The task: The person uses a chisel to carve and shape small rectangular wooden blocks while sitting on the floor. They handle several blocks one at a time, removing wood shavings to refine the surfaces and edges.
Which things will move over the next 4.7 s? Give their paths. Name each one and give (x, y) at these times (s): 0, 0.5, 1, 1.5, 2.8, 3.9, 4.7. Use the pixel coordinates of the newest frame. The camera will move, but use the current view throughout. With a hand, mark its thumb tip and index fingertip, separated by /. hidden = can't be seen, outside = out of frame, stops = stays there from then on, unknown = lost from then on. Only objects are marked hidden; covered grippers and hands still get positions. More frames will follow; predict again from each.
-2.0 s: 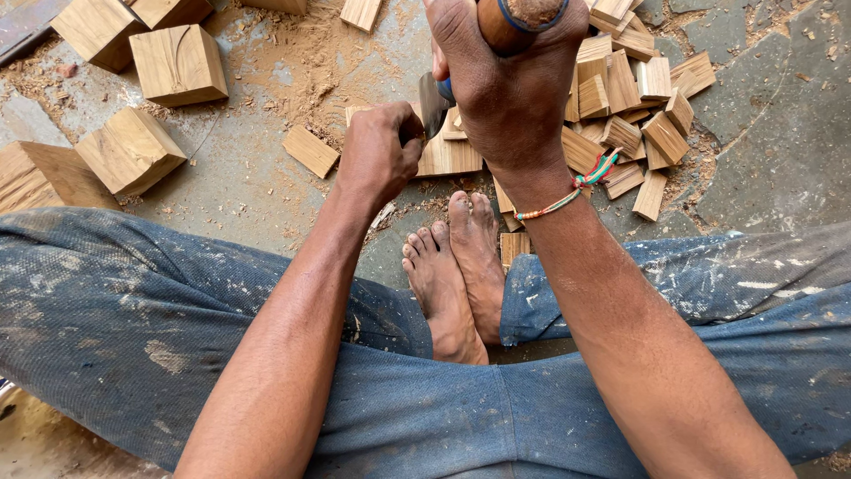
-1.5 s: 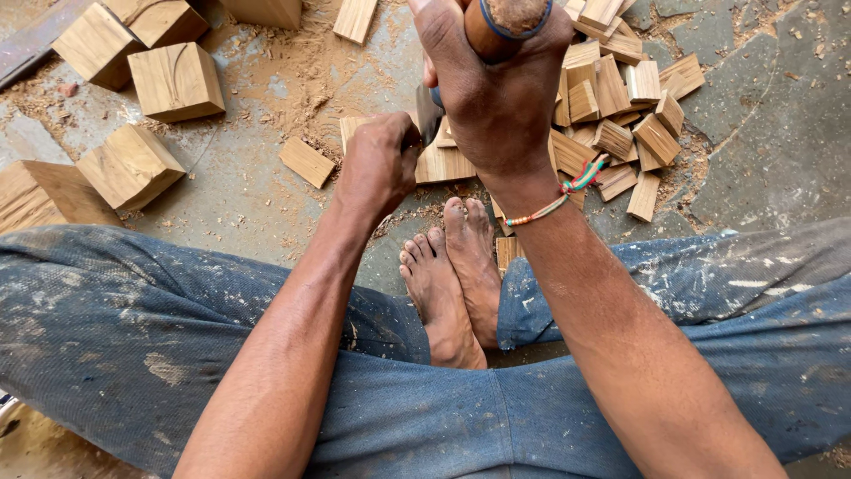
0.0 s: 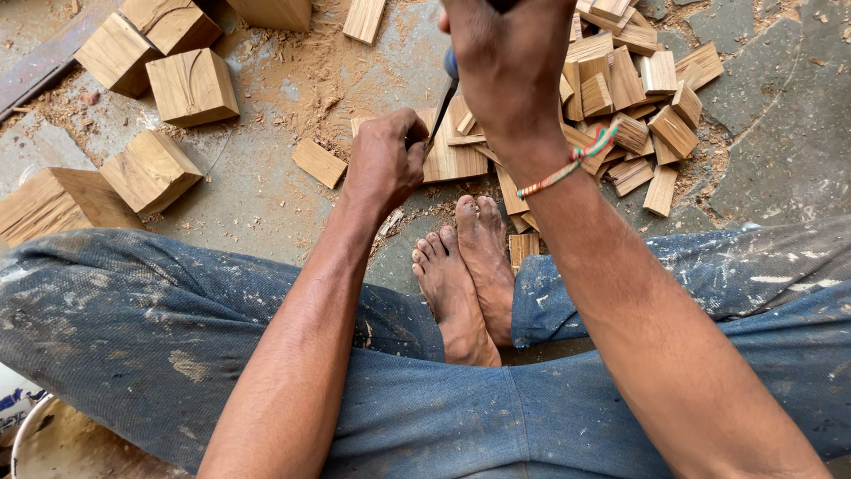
wide chisel with wooden handle and blue collar: (453, 63) (457, 74) (451, 61) (505, 82) (672, 239) (669, 241) (675, 234)
bunch of thin wooden sticks: (467, 137) (467, 137) (467, 137) (467, 137) (477, 127) (389, 73) (389, 73)
left hand: (412, 143)/(420, 139) (417, 141)/(418, 139) (430, 140)/(431, 127) (391, 131)/(387, 122) (478, 166)/(445, 119) (486, 182)/(471, 108) (443, 197)/(436, 108)
right hand: outside/(459, 34) (398, 10)/(420, 45) (387, 21)/(414, 54) (526, 12)/(524, 33) (773, 177)/(769, 211) (760, 183)/(755, 213) (773, 172)/(769, 199)

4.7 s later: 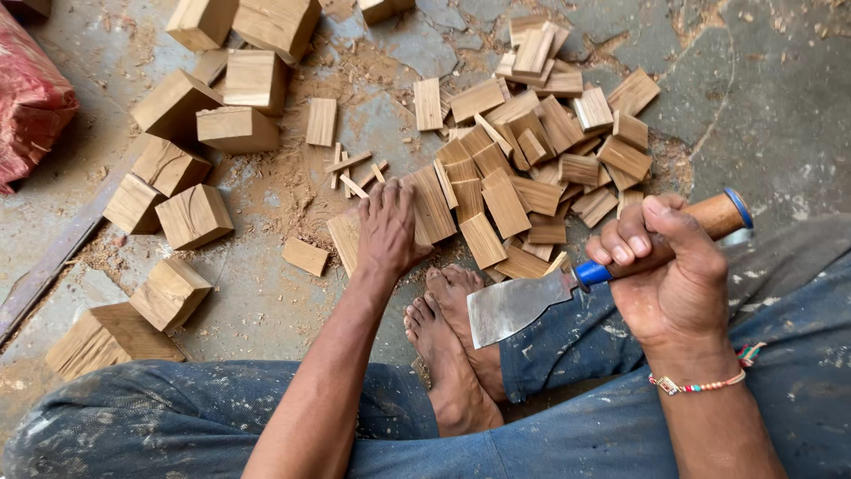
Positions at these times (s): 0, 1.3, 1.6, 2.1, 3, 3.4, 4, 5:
wide chisel with wooden handle and blue collar: (593, 273) (633, 232) (607, 230) (605, 227) (586, 213) (583, 213) (584, 214) (381, 168)
small flat rectangular wooden block: (468, 200) (468, 200) (476, 201) (491, 203) (453, 218) (455, 219) (412, 208) (411, 179)
left hand: (427, 256)/(401, 183) (540, 362)/(553, 347) (456, 198)/(460, 175) (483, 193)/(481, 191) (451, 222)/(448, 201) (450, 226)/(453, 210) (398, 211)/(403, 203) (409, 203)/(412, 198)
right hand: (656, 206)/(662, 229) (727, 181)/(717, 201) (666, 184)/(677, 194) (654, 181)/(660, 189) (621, 164)/(625, 178) (615, 164)/(622, 179) (623, 161)/(645, 166) (375, 119)/(400, 127)

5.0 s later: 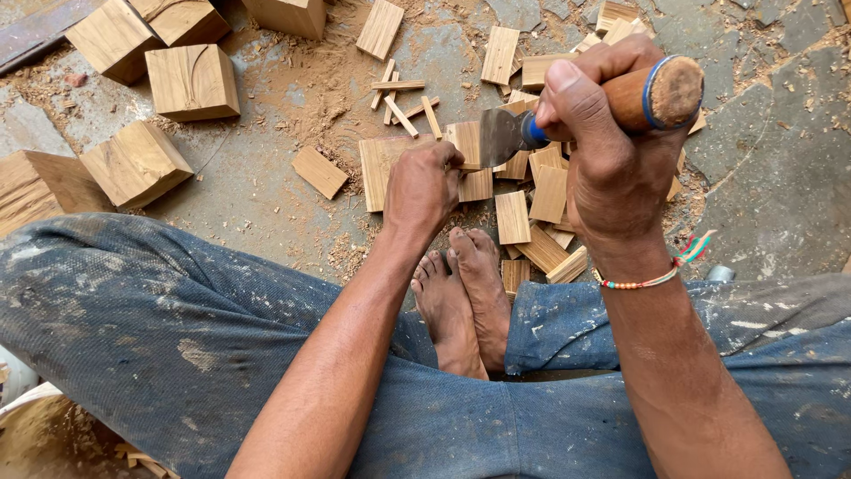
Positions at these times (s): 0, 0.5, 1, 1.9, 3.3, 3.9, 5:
wide chisel with wooden handle and blue collar: (537, 129) (538, 122) (494, 81) hidden (510, 112) (512, 121) (498, 140)
small flat rectangular wooden block: (463, 144) (462, 144) (459, 144) (458, 140) (441, 144) (443, 148) (441, 153)
left hand: (455, 167)/(460, 164) (450, 169)/(457, 163) (444, 162)/(451, 162) (441, 161)/(451, 152) (432, 165)/(435, 155) (426, 168)/(434, 159) (420, 173)/(434, 162)
right hand: (560, 76)/(581, 94) (561, 54)/(572, 78) (489, 44)/(483, 38) unknown

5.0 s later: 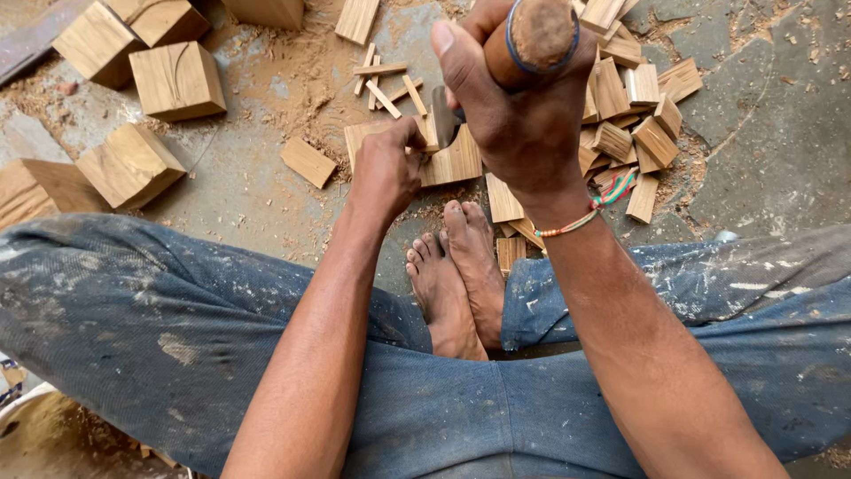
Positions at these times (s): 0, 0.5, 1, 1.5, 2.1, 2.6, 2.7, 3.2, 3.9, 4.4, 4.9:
wide chisel with wooden handle and blue collar: (463, 101) (453, 101) (463, 78) (445, 107) (444, 119) (464, 146) (463, 129) (487, 118) (610, 139) (489, 102) (481, 102)
small flat rectangular wooden block: (427, 132) (425, 130) (432, 123) (423, 135) (425, 137) (428, 142) (426, 140) (431, 144) (437, 133) (442, 124) (443, 123)
left hand: (408, 153)/(422, 142) (408, 150)/(422, 141) (418, 147)/(423, 147) (414, 139)/(424, 142) (413, 156)/(418, 153) (415, 157)/(422, 145) (416, 159)/(424, 148) (426, 156)/(431, 155) (422, 93)/(430, 92) (448, 144)/(450, 134) (445, 142)/(452, 133)
right hand: (444, 35)/(462, 67) (434, 31)/(451, 64) (423, 3)/(453, 58) (424, 51)/(452, 80) (435, 56)/(457, 65) (451, 82)/(467, 102) (451, 64)/(468, 95) (487, 30)/(504, 73) (660, 61)/(705, 66) (490, 27)/(511, 50) (465, 31)/(479, 61)

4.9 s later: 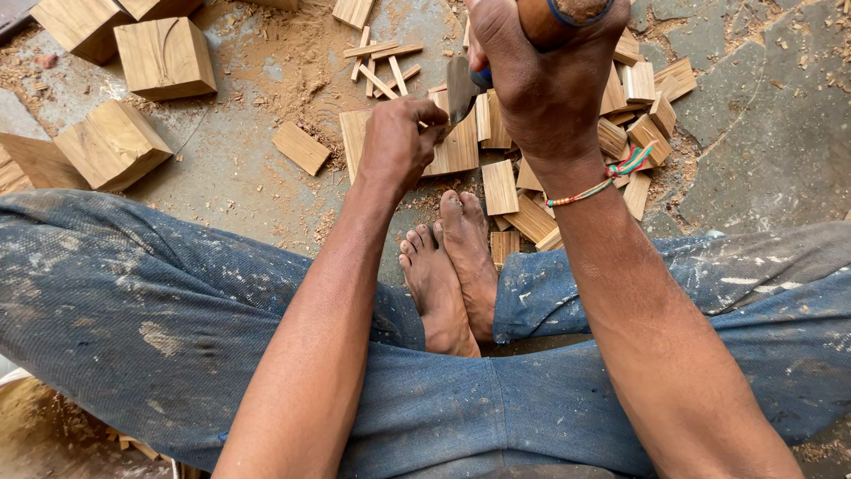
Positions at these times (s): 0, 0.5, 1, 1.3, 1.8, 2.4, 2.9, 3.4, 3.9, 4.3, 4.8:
wide chisel with wooden handle and blue collar: (483, 75) (480, 78) (480, 78) (483, 63) (488, 63) (476, 85) (470, 96) (484, 84) (461, 87) (479, 79) (439, 118)
small flat rectangular wooden block: (440, 106) (439, 107) (439, 107) (436, 106) (440, 103) (435, 106) (426, 121) (419, 129) (417, 124) (416, 129) (416, 136)
left hand: (441, 126)/(449, 117) (441, 128)/(448, 120) (442, 130)/(446, 123) (437, 119)/(442, 115) (433, 123)/(432, 122) (427, 134)/(429, 129) (424, 138)/(423, 133) (415, 136)/(423, 129) (416, 136)/(424, 133) (425, 121)/(428, 125) (403, 125)/(400, 112)
right hand: outside/(482, 32) (465, 6)/(473, 30) (469, 0)/(476, 27) outside/(491, 16) outside/(475, 25) (451, 8)/(477, 35) (446, 61)/(466, 80) (469, 8)/(494, 42) (434, 9)/(460, 40) outside/(457, 42) (422, 65)/(428, 87)

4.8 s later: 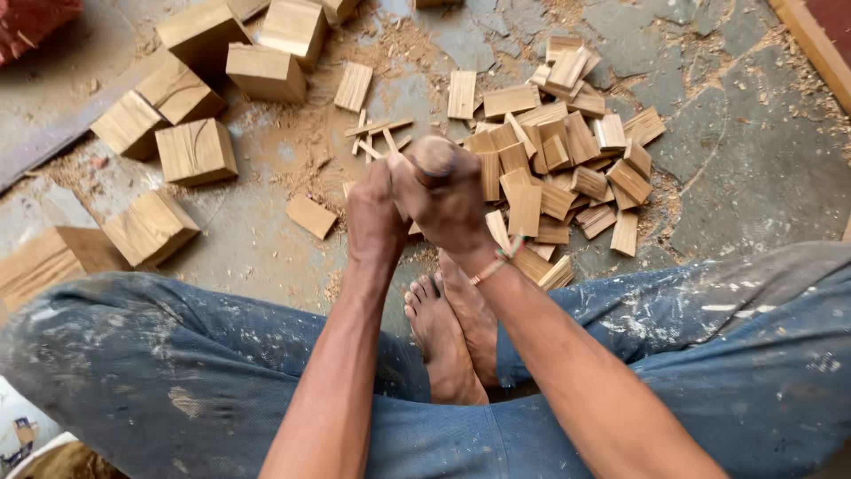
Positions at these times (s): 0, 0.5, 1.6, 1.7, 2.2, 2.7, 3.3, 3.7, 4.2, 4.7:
wide chisel with wooden handle and blue collar: (423, 180) (589, 223) (455, 169) (452, 169) (464, 145) (460, 170) (447, 171) (463, 173) (490, 170) (542, 162)
small flat rectangular wooden block: (412, 193) (412, 198) (426, 177) (427, 174) (427, 177) (426, 180) (417, 187) (411, 192) (409, 192) (417, 192)
left hand: (400, 184)/(396, 174) (404, 188)/(405, 178) (423, 195)/(431, 193) (425, 193)/(431, 192) (418, 183)/(420, 177) (424, 196)/(426, 195) (411, 190)/(415, 186) (411, 197)/(414, 193) (402, 189)/(405, 182) (405, 189)/(408, 183)
right hand: (405, 140)/(412, 156) (656, 160)/(667, 197) (432, 109)/(447, 135) (429, 108)/(446, 139) (451, 98)/(462, 125) (435, 118)/(452, 139) (420, 128)/(435, 143) (464, 122)/(472, 132) (521, 123)/(531, 136) (602, 115)/(609, 131)

